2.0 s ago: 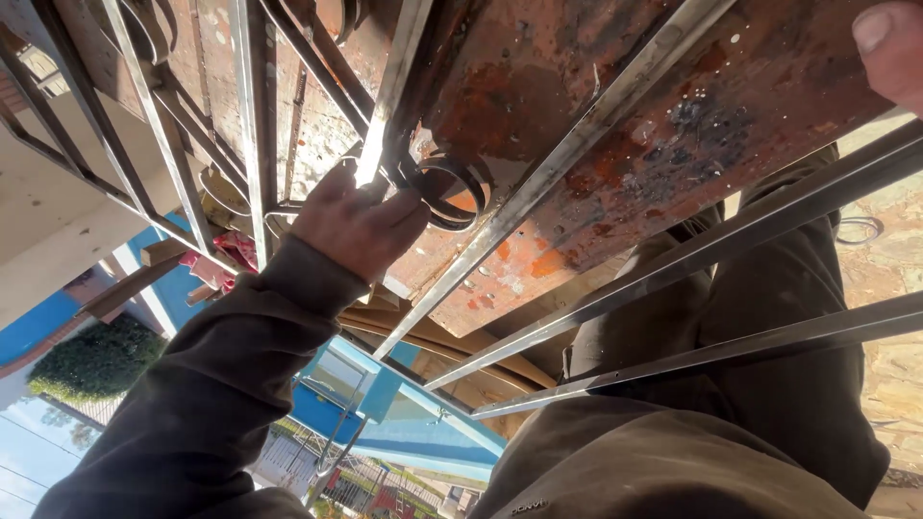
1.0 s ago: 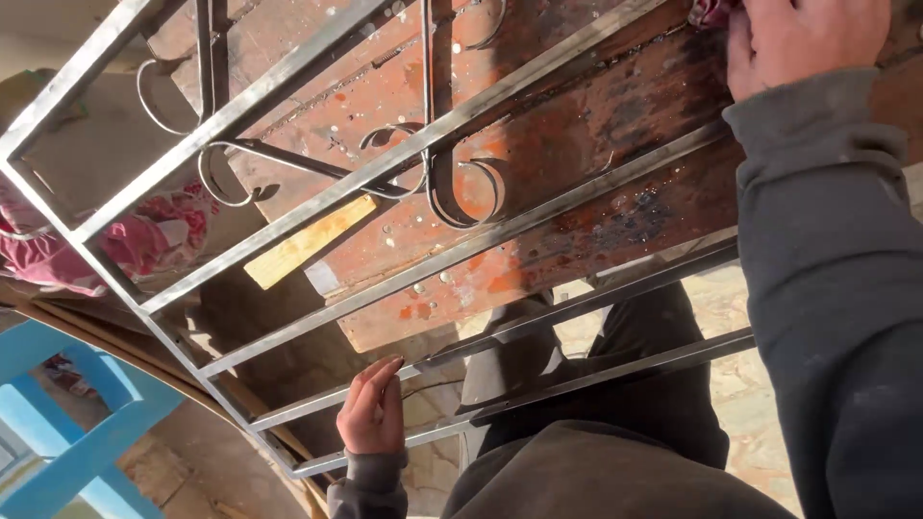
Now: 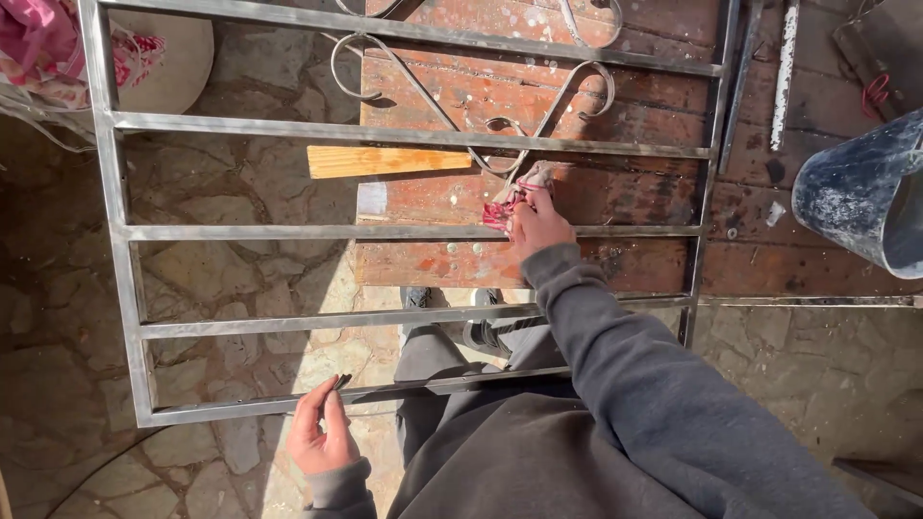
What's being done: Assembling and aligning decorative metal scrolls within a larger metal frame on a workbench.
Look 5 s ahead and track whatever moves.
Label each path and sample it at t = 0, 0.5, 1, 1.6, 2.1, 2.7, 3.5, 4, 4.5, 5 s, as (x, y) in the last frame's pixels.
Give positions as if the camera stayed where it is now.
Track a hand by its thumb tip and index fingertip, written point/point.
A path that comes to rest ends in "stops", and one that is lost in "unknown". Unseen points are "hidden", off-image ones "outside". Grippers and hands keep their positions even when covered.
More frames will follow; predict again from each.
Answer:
red and white checkered rag: (516, 200) (515, 125) (671, 154) stops
small black piece of sandpaper: (342, 381) (364, 443) (682, 345) hidden hidden outside (853, 371) (753, 390) (635, 410) (642, 375)
left hand: (334, 395)/(333, 378) (364, 459)/(356, 439) (692, 356)/(671, 327) outside/(921, 188) (892, 191)/(889, 181) outside (874, 370)/(873, 363) (801, 421)/(814, 414) (633, 411)/(630, 397) (643, 383)/(642, 369)
right hand: (521, 215)/(524, 216) (586, 141)/(574, 130) (786, 336)/(790, 309) (636, 425)/(627, 418) (631, 443)/(619, 437) (719, 387)/(698, 377) (847, 364)/(844, 343) (722, 358)/(719, 345) (659, 423)/(656, 408) (648, 383)/(648, 375)

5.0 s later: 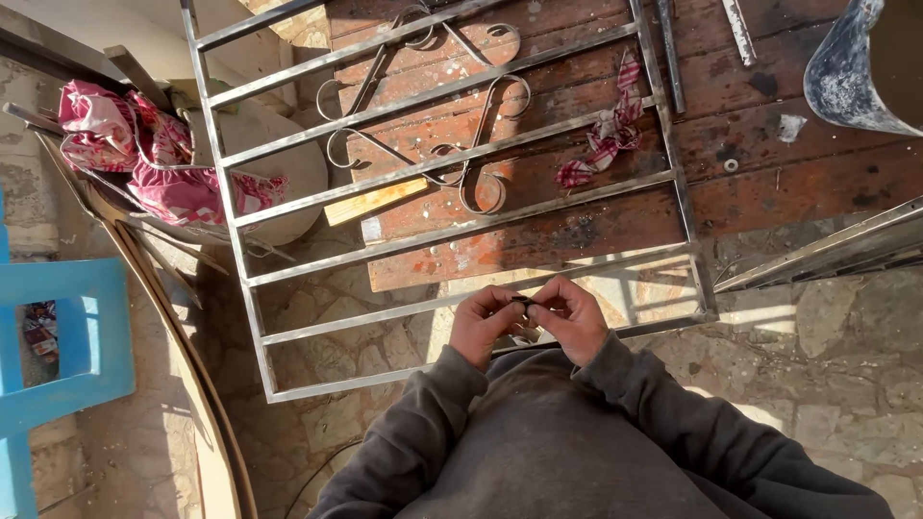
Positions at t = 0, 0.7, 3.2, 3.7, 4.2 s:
small black piece of sandpaper: (522, 306) (435, 170) (484, 170) stops
left hand: (517, 310)/(520, 300) (435, 172)/(437, 165) (473, 171)/(482, 174) (479, 171)/(486, 169) (471, 179)/(478, 177)
right hand: (533, 312)/(536, 307) (588, 208)/(595, 198) unknown

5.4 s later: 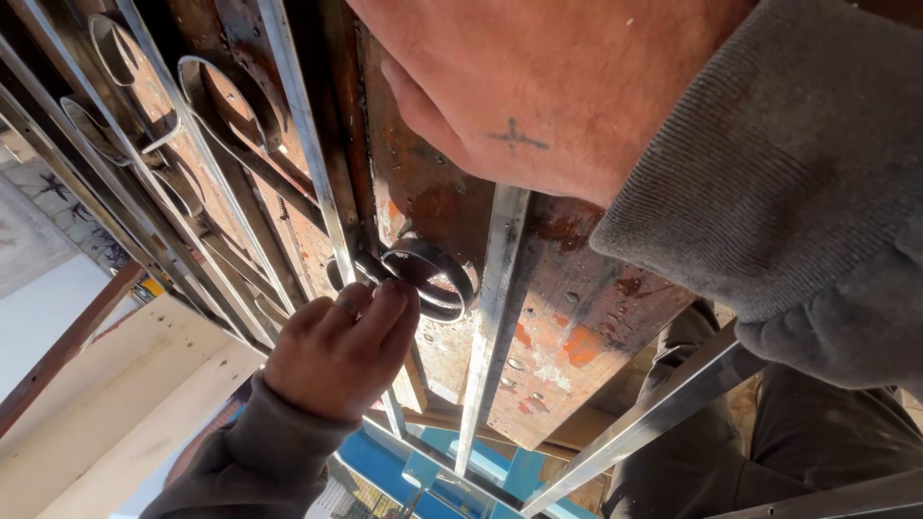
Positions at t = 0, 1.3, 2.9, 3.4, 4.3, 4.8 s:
left hand: (401, 314)/(405, 294) (365, 290)/(375, 262) (439, 349)/(447, 318) (407, 339)/(430, 312) (377, 314)/(390, 287) (396, 336)/(413, 306)
right hand: outside outside/(434, 15) outside (504, 50)/(434, 37) (496, 64)/(417, 62) (492, 74)/(426, 69)

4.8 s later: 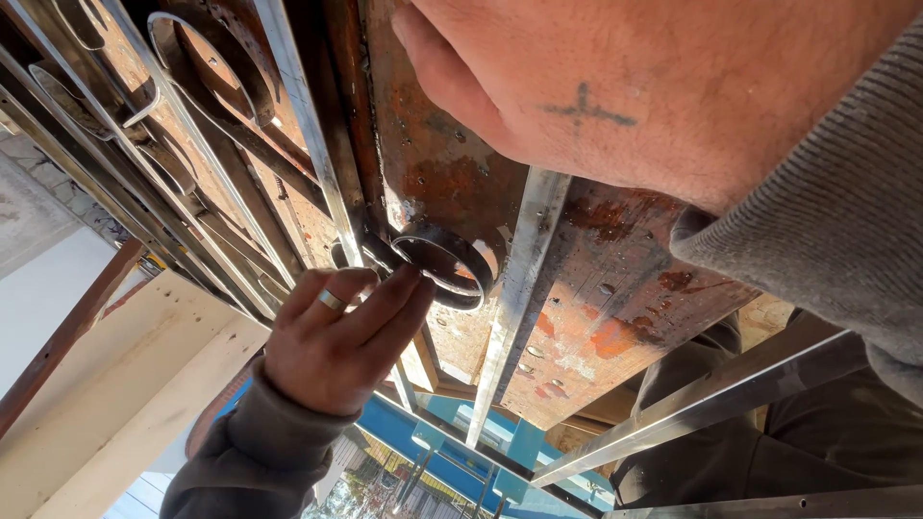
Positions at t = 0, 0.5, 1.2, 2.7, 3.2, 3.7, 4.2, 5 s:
red and white checkered rag: hidden hidden hidden (489, 34) (516, 24) outside outside outside
left hand: (406, 315)/(423, 281) (399, 301)/(417, 273) (373, 301)/(398, 267) (399, 308)/(418, 284) (444, 323)/(455, 300) (419, 331)/(438, 305) (381, 299)/(397, 268) (398, 296)/(414, 271)
right hand: (512, 2)/outside outside (518, 13)/outside (445, 78)/(458, 24) (461, 66)/(481, 8) (429, 35)/outside (483, 76)/outside (485, 31)/outside

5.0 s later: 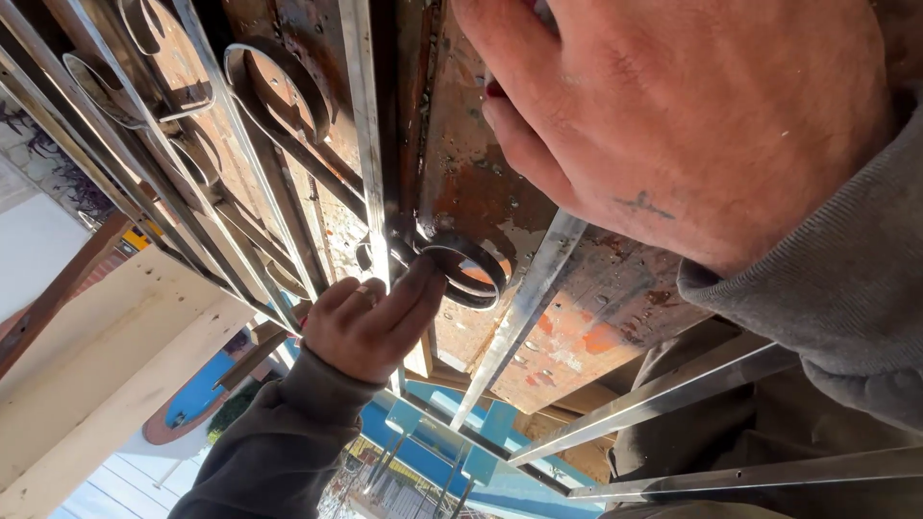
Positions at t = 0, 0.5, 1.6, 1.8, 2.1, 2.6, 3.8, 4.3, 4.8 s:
red and white checkered rag: (498, 84) (503, 101) (499, 82) (509, 88) (518, 81) (500, 94) (503, 11) (502, 43) outside
left hand: (419, 302)/(435, 282) (415, 298)/(436, 278) (411, 311)/(431, 286) (411, 306)/(431, 282) (411, 305)/(428, 284) (419, 312)/(435, 290) (476, 328)/(479, 307) (462, 324)/(463, 309) (459, 335)/(423, 303)
right hand: (537, 123)/(535, 5) (526, 138)/(527, 18) (517, 115)/outside (519, 98)/outside (528, 114)/outside (534, 111)/outside (538, 111)/outside (529, 116)/outside (534, 148)/(486, 14)

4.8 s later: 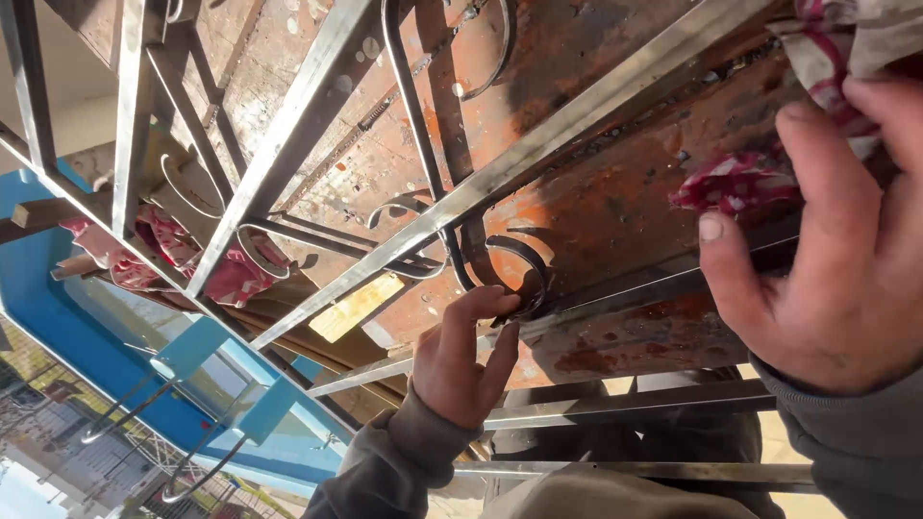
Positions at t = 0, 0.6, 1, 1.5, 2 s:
red and white checkered rag: (808, 108) (671, 136) stops
small black piece of sandpaper: (508, 307) (460, 332) (460, 330) (459, 362) (496, 401)
left hand: (512, 331)/(494, 292) (392, 343)/(319, 341) (400, 336)/(341, 326) (391, 341)/(349, 327) (498, 398)/(497, 382)
right hand: (728, 235)/(796, 139) (472, 351)/(454, 309) (465, 348)/(461, 318) (457, 369)/(463, 353) (497, 410)/(486, 402)

